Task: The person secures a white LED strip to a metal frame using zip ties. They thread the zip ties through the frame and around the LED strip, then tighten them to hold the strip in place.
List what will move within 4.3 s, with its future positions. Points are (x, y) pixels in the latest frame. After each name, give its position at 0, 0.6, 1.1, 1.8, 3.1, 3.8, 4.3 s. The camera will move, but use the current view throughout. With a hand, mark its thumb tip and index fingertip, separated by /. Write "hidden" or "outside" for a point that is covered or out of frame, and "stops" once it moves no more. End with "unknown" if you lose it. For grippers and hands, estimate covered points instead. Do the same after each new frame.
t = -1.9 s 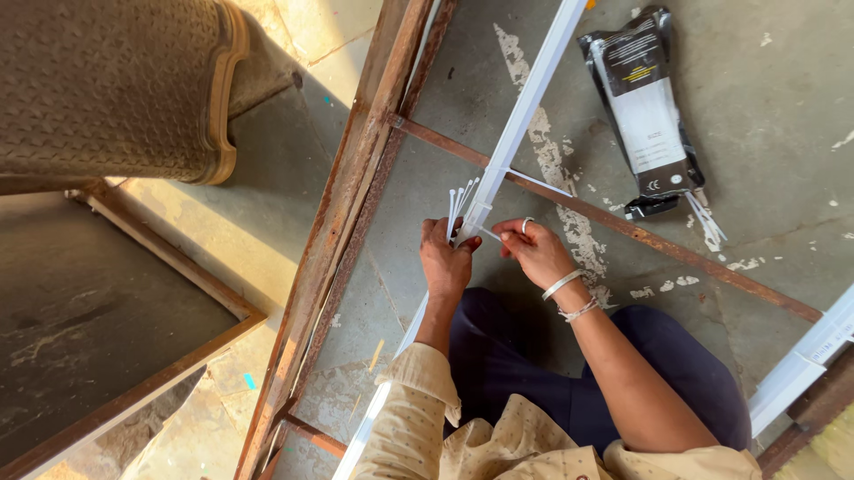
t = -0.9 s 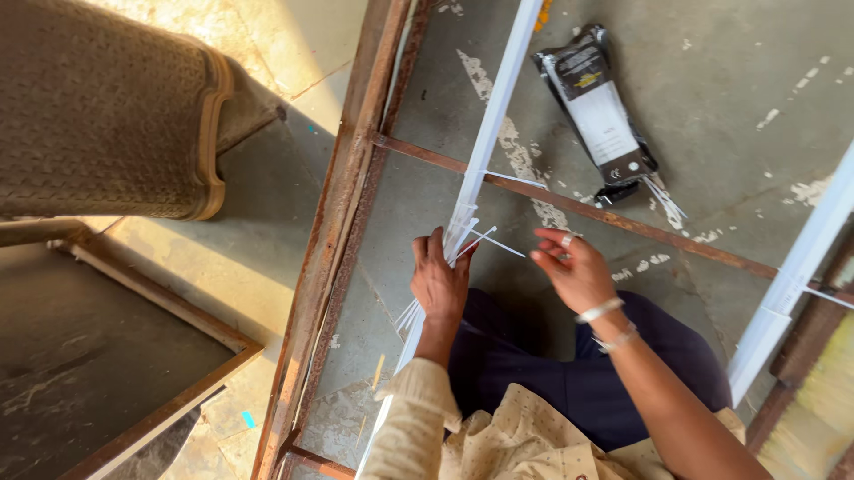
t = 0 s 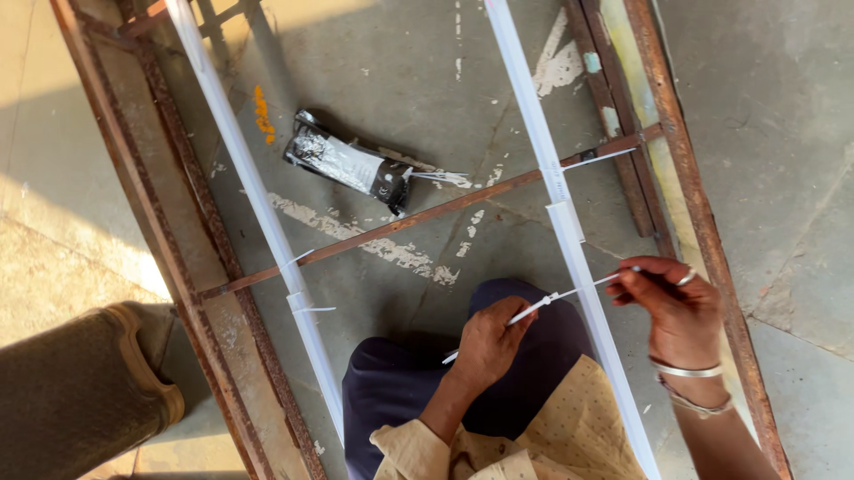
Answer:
bunch of white zip ties: (504, 324) (500, 231) (539, 226) (532, 223) (554, 230) stops
white zip tie: (587, 285) (659, 214) (637, 218) (576, 231) (592, 218) (591, 220) (588, 225)
left hand: (533, 312)/(529, 310) (522, 241)/(523, 243) (553, 232)/(550, 233) (553, 227)/(535, 218) (580, 232)/(567, 236) stops
right hand: (631, 277)/(630, 266) (718, 254)/(727, 260) (698, 250)/(709, 260) (593, 214)/(596, 218) (618, 218)/(610, 212) (615, 220)/(608, 213) (608, 224)/(603, 219)

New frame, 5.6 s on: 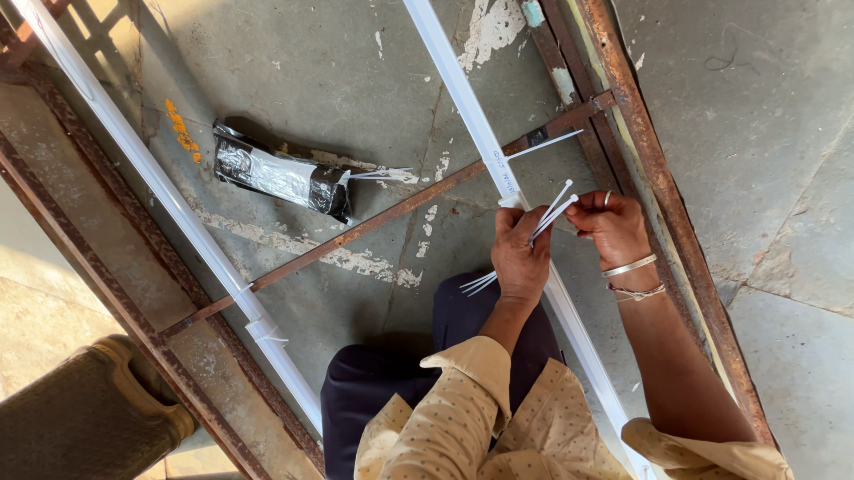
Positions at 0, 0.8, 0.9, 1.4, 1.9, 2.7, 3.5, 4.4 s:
bunch of white zip ties: (531, 236) (529, 237) (529, 238) (511, 240) (512, 238) (514, 241) (513, 241) (324, 410)
white zip tie: (556, 216) (569, 210) (574, 212) (564, 205) (564, 203) (571, 206) (564, 205) (550, 202)
left hand: (547, 221)/(549, 208) (539, 222)/(537, 208) (539, 226)/(524, 207) (542, 223)/(536, 225) (543, 222)/(538, 224) (542, 222)/(534, 218) (538, 226)/(529, 222) (341, 406)/(341, 387)
right hand: (570, 209)/(572, 208) (554, 214)/(558, 205) (554, 212)/(556, 205) (557, 198)/(560, 196) (562, 193)/(567, 192) (544, 213)/(546, 208) (557, 213)/(562, 195) (410, 360)/(388, 336)

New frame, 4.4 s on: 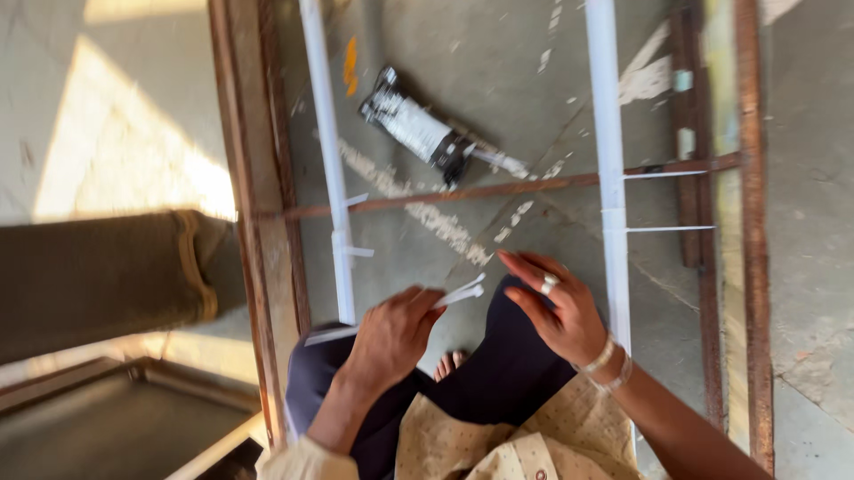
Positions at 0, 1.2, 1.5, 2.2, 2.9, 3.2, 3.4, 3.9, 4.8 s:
bunch of white zip ties: (420, 307) outside outside outside outside outside outside outside outside
white zip tie: hidden (550, 327) (591, 317) outside (446, 451) (427, 425) (406, 415) (429, 443) (404, 446)
left hand: (437, 308)/(440, 295) (511, 445)/(509, 443) outside outside outside outside outside outside outside/(398, 477)
right hand: (517, 290)/(513, 260) (595, 273)/(593, 280) (732, 388)/(722, 389) outside (492, 461)/(492, 459) (451, 400)/(455, 402) (435, 398)/(436, 398) (453, 425)/(444, 419) (426, 429)/(420, 429)

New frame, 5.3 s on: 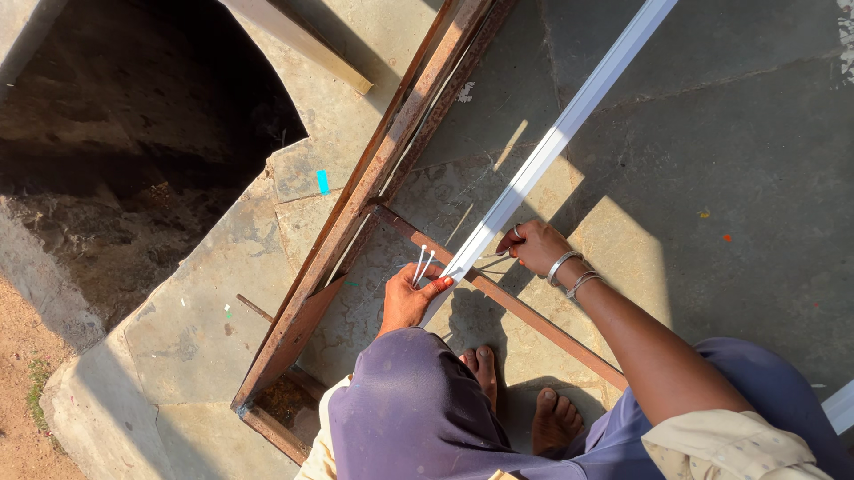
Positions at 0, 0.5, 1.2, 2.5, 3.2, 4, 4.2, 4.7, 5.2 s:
bunch of white zip ties: (419, 273) (399, 284) (382, 282) (436, 274) (444, 280) (423, 289) (431, 274) (426, 270) (426, 268)
white zip tie: (478, 260) (469, 264) (458, 266) (471, 272) (478, 274) (472, 272) (471, 269) (478, 276) (468, 272)
left hand: (450, 282)/(439, 270) (436, 276)/(422, 268) (417, 284)/(413, 269) (470, 273)/(462, 266) (465, 283)/(475, 265) (469, 281)/(441, 266) (460, 282)/(443, 285) (454, 281)/(448, 278) (452, 282)/(450, 280)
right hand: (511, 250)/(502, 255) (505, 256)/(499, 259) (507, 258)/(501, 258) (488, 273)/(485, 269) (496, 266)/(506, 249) (487, 272)/(487, 272) (502, 267)/(494, 272) (503, 276)/(500, 285) (487, 278)/(488, 276)

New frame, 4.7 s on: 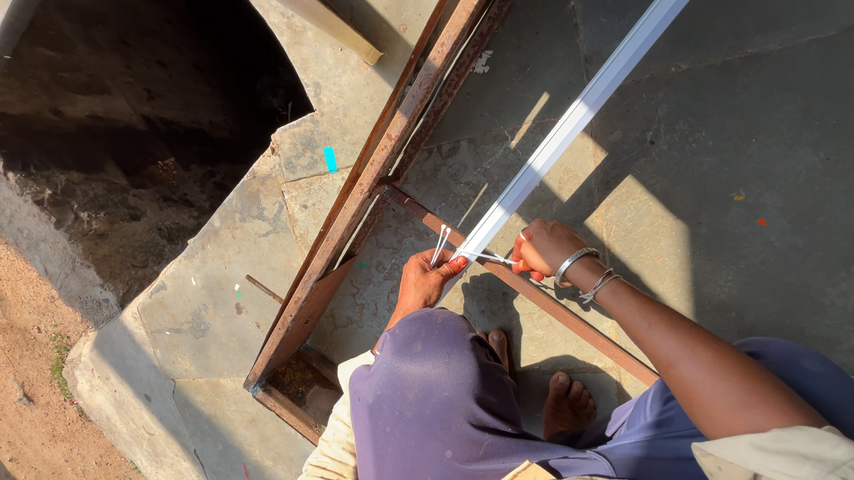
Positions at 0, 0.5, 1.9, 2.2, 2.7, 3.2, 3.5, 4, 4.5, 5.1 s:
bunch of white zip ties: (438, 251) (437, 248) (435, 247) (436, 248) (438, 247) (439, 248) (424, 239) (829, 345) outside (687, 352)
white zip tie: hidden hidden hidden hidden hidden hidden hidden outside outside (651, 431)
left hand: (466, 262)/(460, 259) (464, 263)/(462, 261) (467, 262)/(466, 253) (467, 262)/(465, 257) (470, 259)/(467, 254) (470, 263)/(465, 259) (456, 249)/(430, 247) outside outside (693, 359)/(679, 353)
right hand: (518, 258)/(514, 267) (502, 260)/(502, 258) (506, 227)/(509, 237) (503, 256)/(507, 258) (509, 269)/(508, 270) (500, 273)/(505, 279) (573, 221)/(577, 204) outside outside (661, 469)/(648, 458)

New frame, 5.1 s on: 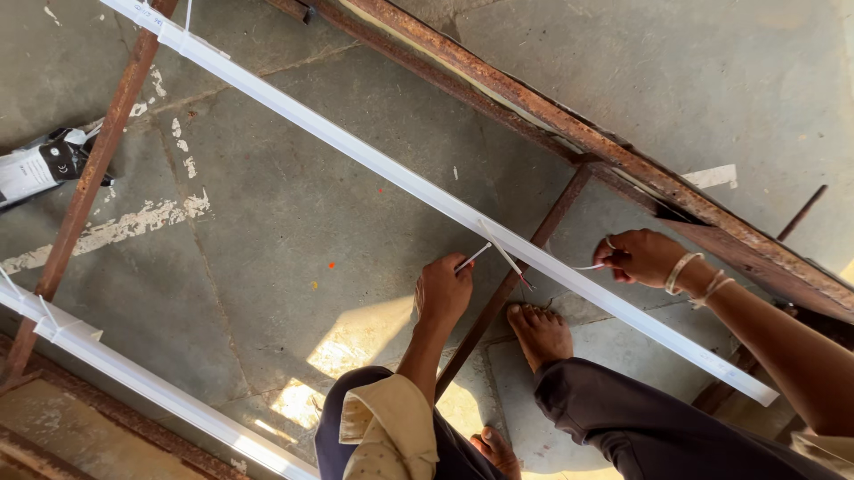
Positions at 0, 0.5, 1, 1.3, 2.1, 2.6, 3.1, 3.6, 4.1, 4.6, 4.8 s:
bunch of white zip ties: (462, 267) (458, 281) (460, 278) (455, 271) (476, 279) (484, 273) (481, 282) (506, 255) stops
white zip tie: (567, 267) (513, 261) (520, 263) (514, 259) (531, 256) (529, 270) (531, 259) (547, 241) stops
left hand: (465, 265)/(467, 269) (468, 278)/(471, 261) (491, 285)/(495, 273) (483, 279)/(490, 270) (501, 276)/(506, 264) (519, 272)/(518, 271) (502, 253)/(497, 245) (545, 247)/(544, 240) (547, 245)/(543, 251) (548, 249)/(543, 253) (552, 252)/(544, 243)
right hand: (605, 261)/(600, 265) (546, 242)/(546, 251) (558, 247)/(554, 246) (561, 253)/(553, 248) (564, 249)/(553, 245) (546, 277)/(536, 266) (553, 251)/(548, 248) (563, 244)/(555, 237) (569, 237)/(559, 233) (562, 249)/(553, 242) (561, 245)/(555, 228)

